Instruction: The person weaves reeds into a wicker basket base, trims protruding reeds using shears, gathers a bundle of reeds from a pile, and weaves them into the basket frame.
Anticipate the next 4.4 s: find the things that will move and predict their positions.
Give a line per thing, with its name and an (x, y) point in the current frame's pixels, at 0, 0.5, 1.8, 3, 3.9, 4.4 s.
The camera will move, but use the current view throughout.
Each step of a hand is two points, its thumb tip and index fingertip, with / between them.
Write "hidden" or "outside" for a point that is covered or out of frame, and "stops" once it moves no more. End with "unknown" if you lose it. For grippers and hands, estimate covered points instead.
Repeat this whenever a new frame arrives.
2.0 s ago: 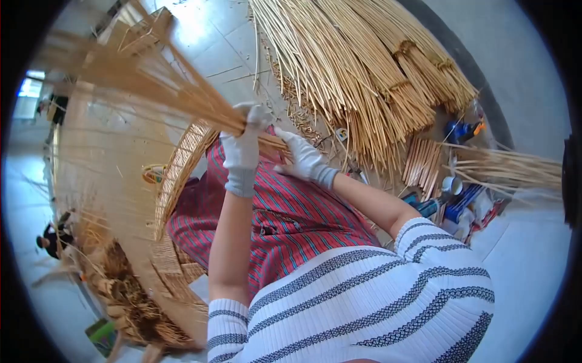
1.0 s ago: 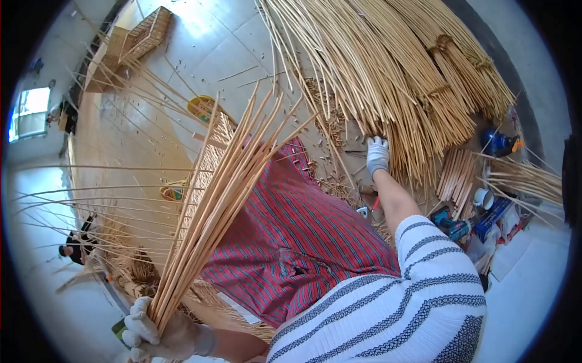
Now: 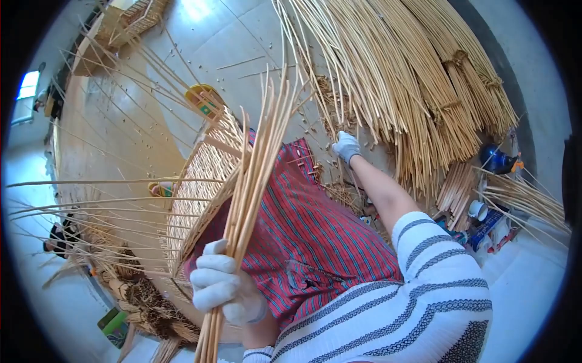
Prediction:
bundle of long reeds: (238, 231) (225, 228) (238, 179) (278, 182) (280, 183) (318, 227)
left hand: (235, 317)/(230, 287) (223, 306)/(216, 278) (201, 219)/(217, 216) (250, 215)/(255, 213) (256, 215)/(257, 212) (299, 267)/(302, 267)
right hand: (333, 144)/(339, 136) (367, 101)/(374, 91) (287, 83)/(286, 82) (362, 74)/(363, 75) (345, 84)/(348, 84) (287, 184)/(290, 182)

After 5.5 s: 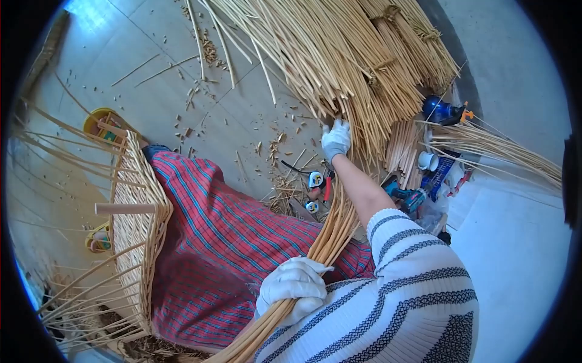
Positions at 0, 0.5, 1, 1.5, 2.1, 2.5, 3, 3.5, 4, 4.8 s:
bundle of long reeds: (318, 259) (315, 256) (275, 302) (268, 302) (266, 300) (267, 298) (266, 308) (256, 307) (258, 304) (251, 311)
few loose reeds: hidden (281, 96) (215, 113) (266, 73) (212, 97) (216, 100) (216, 100) (173, 39) (144, 67) hidden
left hand: (323, 303)/(322, 293) (317, 288)/(315, 287) (313, 284)/(311, 288) (310, 281)/(308, 284) (306, 280)/(306, 283) (313, 278)/(311, 282) (310, 287)/(308, 286) (300, 289)/(297, 286) (301, 290)/(299, 286) (298, 308)/(301, 299)
right hand: (324, 127)/(337, 119) (311, 140)/(317, 140) (265, 170)/(268, 166) (295, 110)/(294, 111) (266, 164)/(265, 148) (264, 190)/(263, 185) (192, 96)/(182, 80) (212, 73)/(226, 43) (195, 118)/(200, 110) (189, 151)/(187, 140)

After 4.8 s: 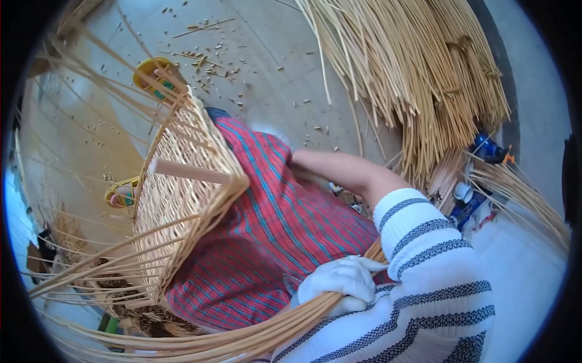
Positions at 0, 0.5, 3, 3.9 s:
bundle of long reeds: (314, 309) (385, 348) outside outside
left hand: (366, 311)/(369, 301) (406, 353)/(416, 339) unknown
right hand: (251, 124)/(250, 113) (332, 192)/(327, 187) (349, 210)/(346, 198) (379, 202)/(378, 190)

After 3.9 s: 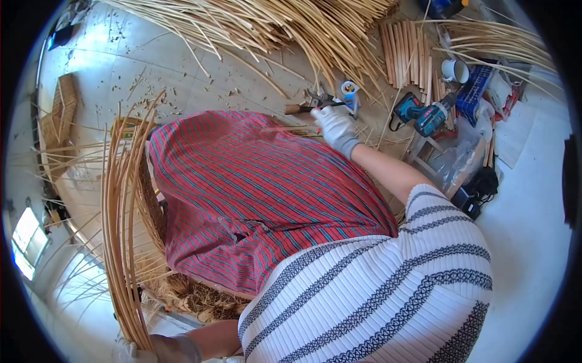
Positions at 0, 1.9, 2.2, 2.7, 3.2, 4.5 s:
bundle of long reeds: (124, 290) (137, 356) outside outside (189, 272) (237, 227)
single long reed: hidden (351, 110) (289, 61) hidden hidden (187, 235)
right hand: (317, 124)/(311, 113) (344, 127)/(343, 121) (291, 98)/(294, 73) (261, 146)/(258, 132) (202, 265)/(172, 249) (197, 237)/(197, 227)

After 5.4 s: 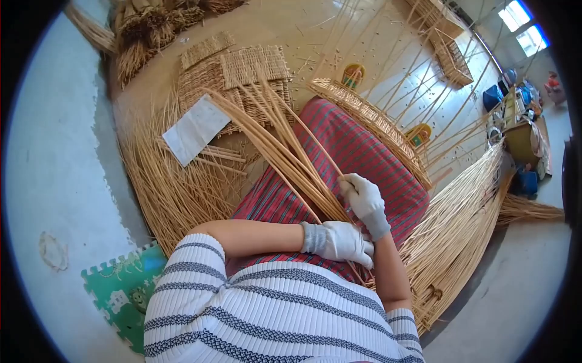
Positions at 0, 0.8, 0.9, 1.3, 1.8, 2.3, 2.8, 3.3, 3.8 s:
bundle of long reeds: (323, 201) (365, 229) stops
unfinished wicker basket: (375, 123) (375, 123) (375, 123) (375, 123) (375, 123) (379, 129) (383, 128) (391, 128) (391, 128)
single long reed: (327, 156) (491, 206) (492, 219) (463, 216) (466, 197) (474, 203) (482, 210) (494, 205) (494, 205)
pair of reeds: hidden hidden hidden hidden hidden hidden hidden (366, 216) (406, 180)
left hand: (357, 263)/(370, 264) (408, 186)/(412, 190) (411, 186)/(412, 184) (391, 190)/(386, 184) (415, 160)/(412, 153) (416, 159)/(410, 161) (419, 163)/(413, 158) (413, 168)/(413, 153) (359, 138)/(363, 135)
right hand: (343, 183)/(343, 179) (434, 199)/(444, 187) (444, 201)/(451, 195) (451, 207)/(452, 205) (445, 192)/(445, 191) (457, 160)/(472, 155) (453, 198)/(451, 194) (378, 230)/(378, 227) (447, 222)/(453, 219)

